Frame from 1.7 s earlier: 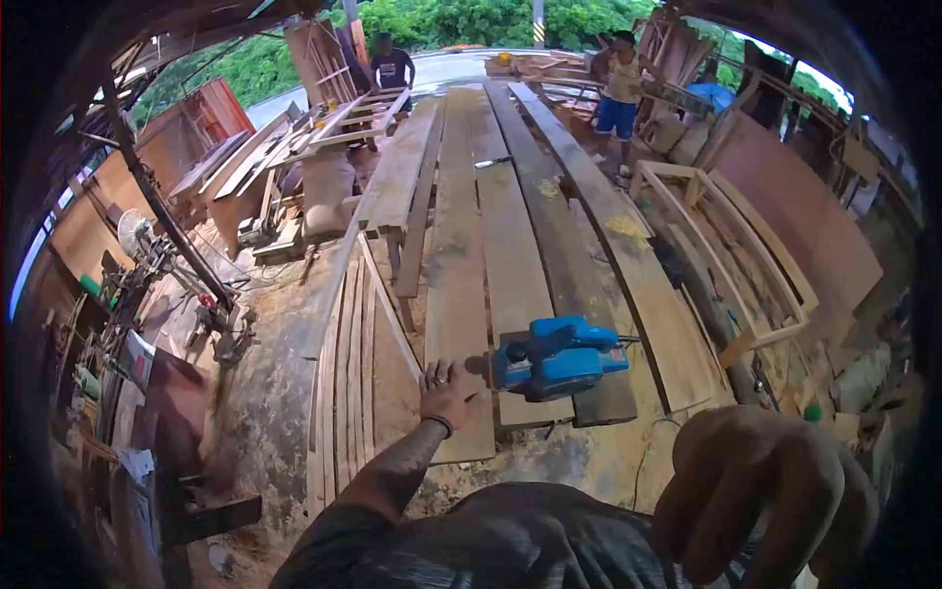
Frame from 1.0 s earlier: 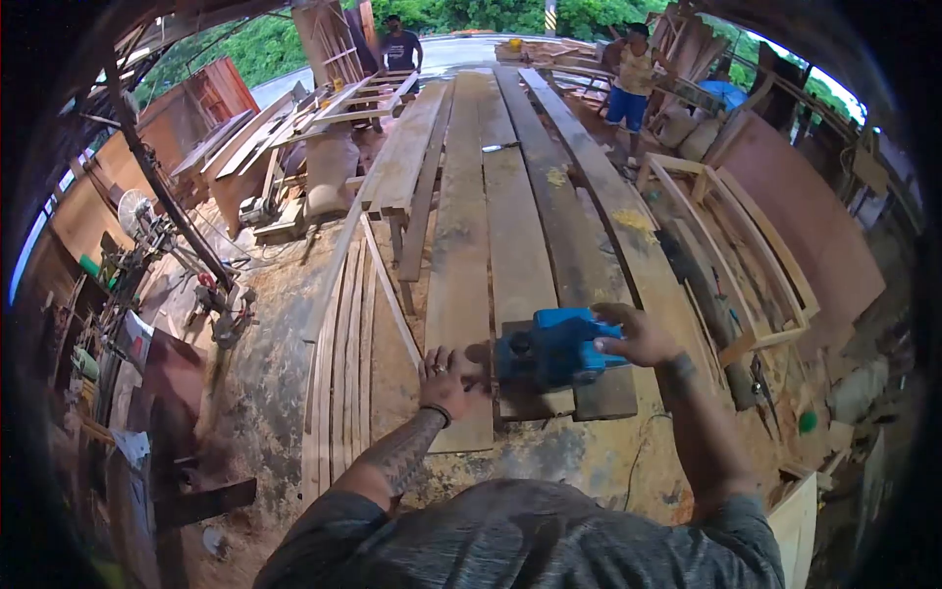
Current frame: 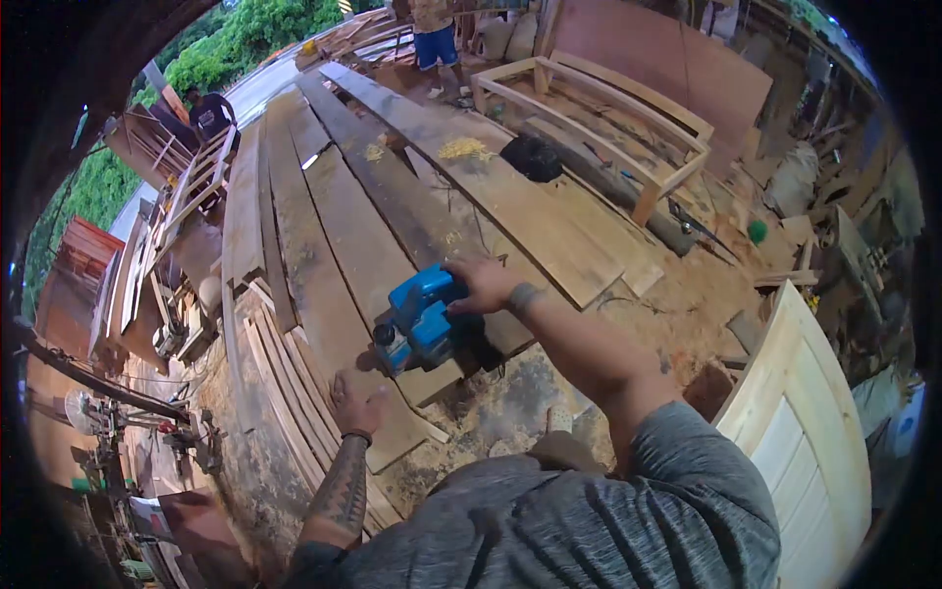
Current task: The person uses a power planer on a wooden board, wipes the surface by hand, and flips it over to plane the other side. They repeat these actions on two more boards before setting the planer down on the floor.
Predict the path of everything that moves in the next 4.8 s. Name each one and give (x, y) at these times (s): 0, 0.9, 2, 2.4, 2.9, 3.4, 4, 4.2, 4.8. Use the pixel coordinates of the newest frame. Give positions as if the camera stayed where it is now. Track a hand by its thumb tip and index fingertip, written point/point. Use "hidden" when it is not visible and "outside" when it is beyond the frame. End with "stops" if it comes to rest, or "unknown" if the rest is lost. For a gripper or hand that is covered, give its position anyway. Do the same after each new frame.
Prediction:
blue power planer: (422, 320) (463, 332) (456, 375) (460, 334) (449, 337) (420, 310) (389, 282) stops
left hand: (379, 390)/(345, 369) (463, 281)/(455, 285) (430, 344)/(425, 343) (447, 295)/(443, 293) (430, 304)/(429, 305) (413, 286)/(411, 274) (368, 261)/(368, 242) (377, 261)/(376, 249) (374, 258)/(378, 247)
right hand: (455, 308)/(447, 266) (504, 216)/(504, 188) (481, 154)/(484, 145) (624, 294)/(625, 301) (515, 481)/(515, 480) (538, 447)/(534, 431) (540, 455)/(533, 438) stops

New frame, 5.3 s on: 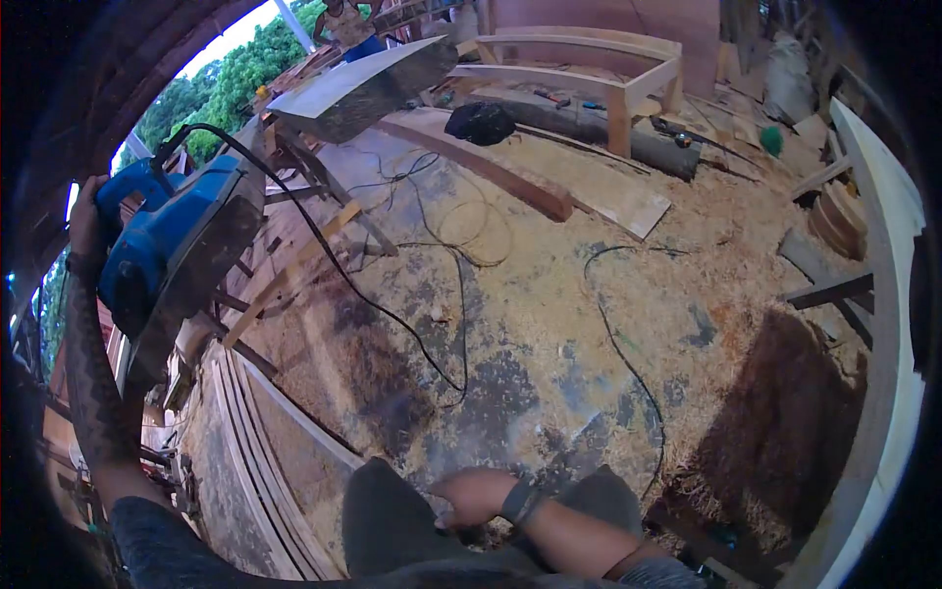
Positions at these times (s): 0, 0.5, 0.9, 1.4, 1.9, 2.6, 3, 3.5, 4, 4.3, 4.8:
blue power planer: (165, 230) (165, 228) (174, 244) (106, 202) (91, 192) (259, 31) (258, 36) (273, 64) (246, 67) (258, 86) (267, 94)
left hand: (100, 188)/(108, 182) (108, 192)/(113, 182) (112, 211)/(111, 194) (120, 194)/(126, 211) (99, 157)/(109, 182) (236, 170)/(221, 170) unknown
right hand: (443, 523)/(430, 490) (441, 526)/(433, 493) (428, 536)/(424, 505) (86, 209)/(103, 139) (71, 209)/(106, 197) outside outside (264, 45)/(292, 51) (242, 57)/(255, 69) (251, 69)/(265, 84) (253, 72)/(273, 82)

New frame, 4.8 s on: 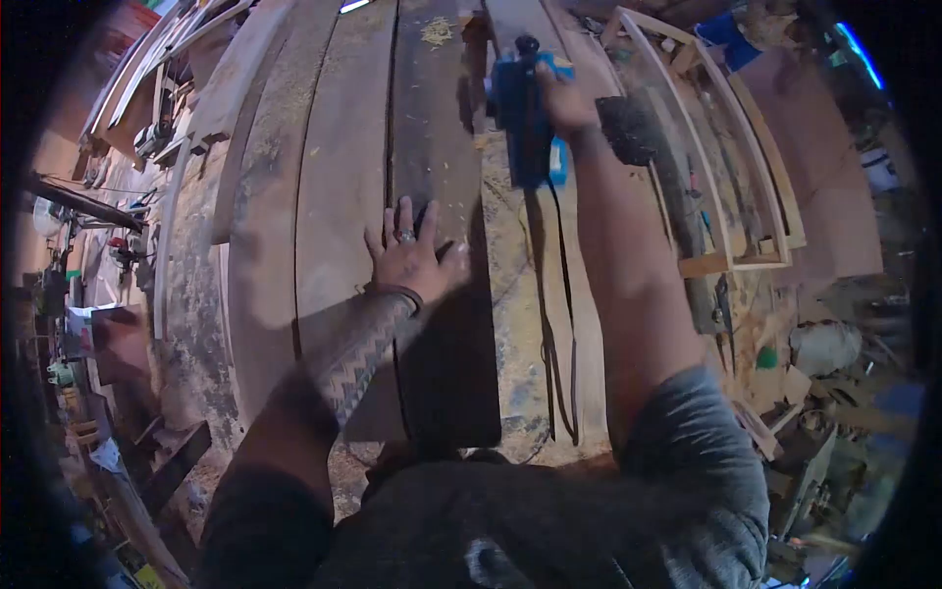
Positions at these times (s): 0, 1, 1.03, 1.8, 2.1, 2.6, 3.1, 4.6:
blue power planer: (528, 106) (578, 339) (576, 323) (517, 68) (553, 195) (592, 472) (592, 246) (625, 444)
left hand: (457, 250)/(429, 204) (455, 248)/(429, 203) (455, 248)/(429, 204) (432, 244)/(423, 205) (453, 248)/(430, 204) stops
right hand: (539, 63)/(542, 79) (592, 354)/(588, 353) (590, 331)/(585, 333) (513, 43)/(522, 55) (575, 173)/(570, 184) (599, 519)/(606, 499) (609, 234)/(602, 248) (633, 488)/(634, 472)

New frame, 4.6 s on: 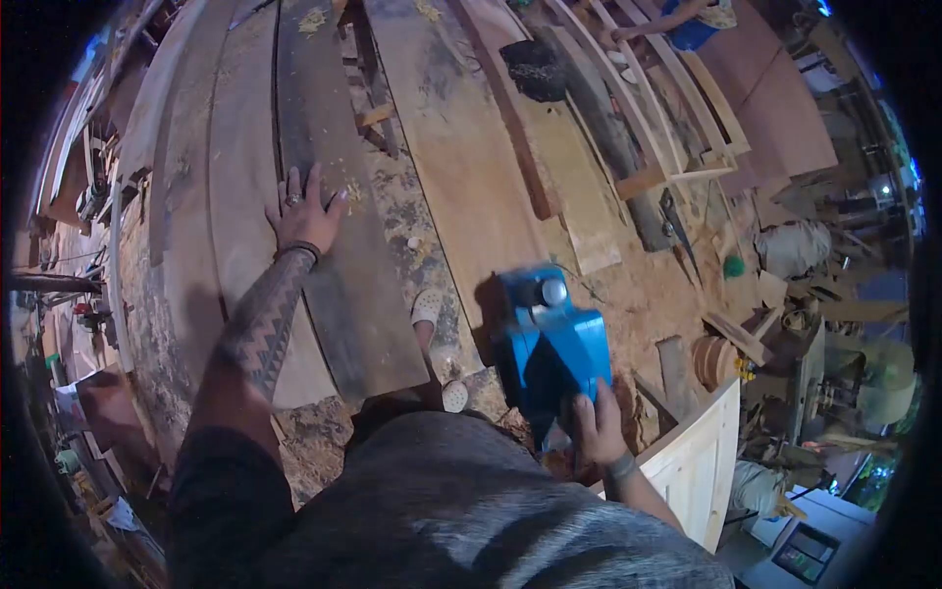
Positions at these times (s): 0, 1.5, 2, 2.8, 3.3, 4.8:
blue power planer: (555, 352) (505, 320) (490, 285) (454, 131) (565, 356) (585, 370)
right hand: (577, 399)/(576, 382) (535, 357)/(539, 328) (514, 306)/(512, 295) (461, 104)/(466, 121) (586, 396)/(586, 376) (607, 412)/(607, 394)

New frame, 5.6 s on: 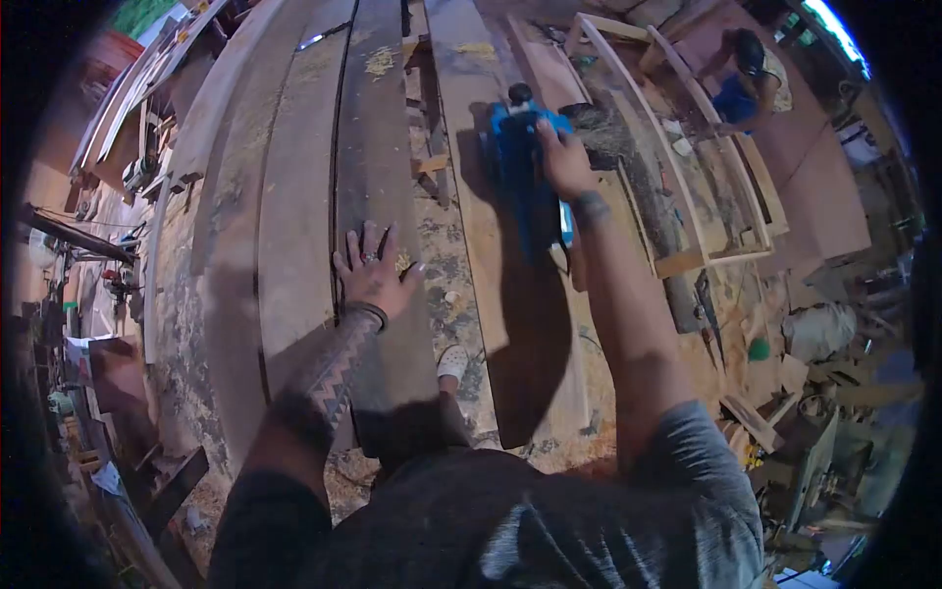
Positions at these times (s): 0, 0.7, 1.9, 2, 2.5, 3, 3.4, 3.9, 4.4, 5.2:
blue power planer: (527, 156) (600, 443) (611, 539) (606, 535) (565, 537) (506, 454) (503, 420) (517, 401) stops
left hand: (415, 270)/(390, 226) (438, 272)/(411, 230) (402, 446)/(376, 399) (390, 455)/(363, 412) (419, 397)/(411, 343) (417, 386)/(418, 332) (422, 388)/(421, 339) (423, 388)/(422, 333) (424, 374)/(430, 325) (404, 348)/(408, 294)
right hand: (541, 123)/(536, 141) (618, 464)/(614, 443) (622, 531)/(621, 528) (615, 528)/(613, 525) (579, 529)/(576, 527) (510, 435)/(512, 433) (501, 406)/(503, 403) (516, 384)/(518, 384) (518, 386)/(518, 388) (522, 390)/(522, 390)

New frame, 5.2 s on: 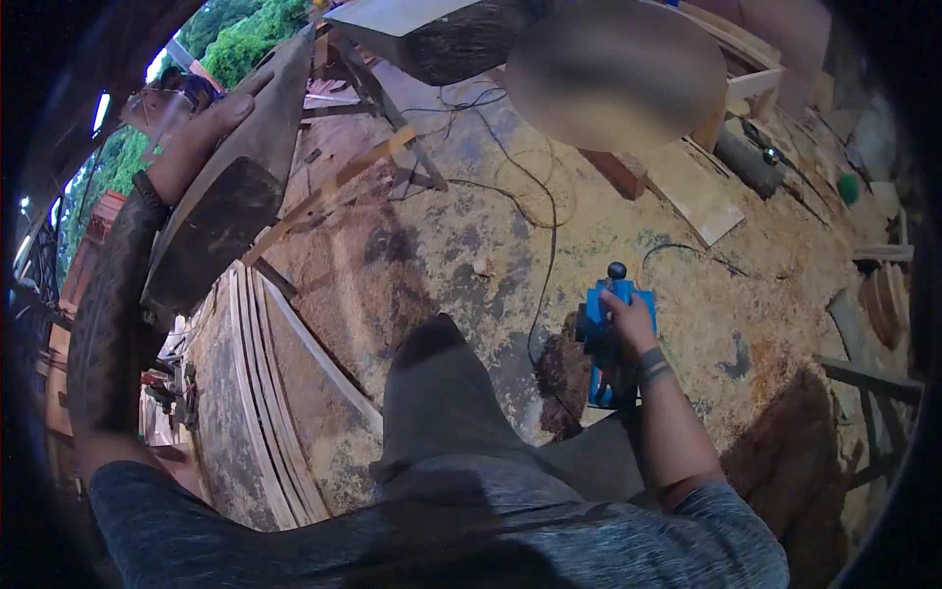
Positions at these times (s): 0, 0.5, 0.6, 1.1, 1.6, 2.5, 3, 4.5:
blue power planer: (617, 330) (615, 330) (612, 329) (696, 286) (753, 403) (738, 413) (733, 418) (725, 317)
left hand: (258, 117)/(270, 74) (259, 113)/(273, 72) (261, 114)/(275, 72) (295, 105)/(298, 74) (321, 103)/(319, 72) (266, 89)/(272, 71) (261, 96)/(266, 78) (282, 131)/(282, 62)
right hand: (604, 292)/(607, 299) (600, 294)/(605, 296) (600, 290)/(606, 292) (689, 275)/(707, 274) (765, 385)/(774, 399) (761, 397)/(757, 410) (747, 413)/(754, 410) (758, 289)/(753, 301)

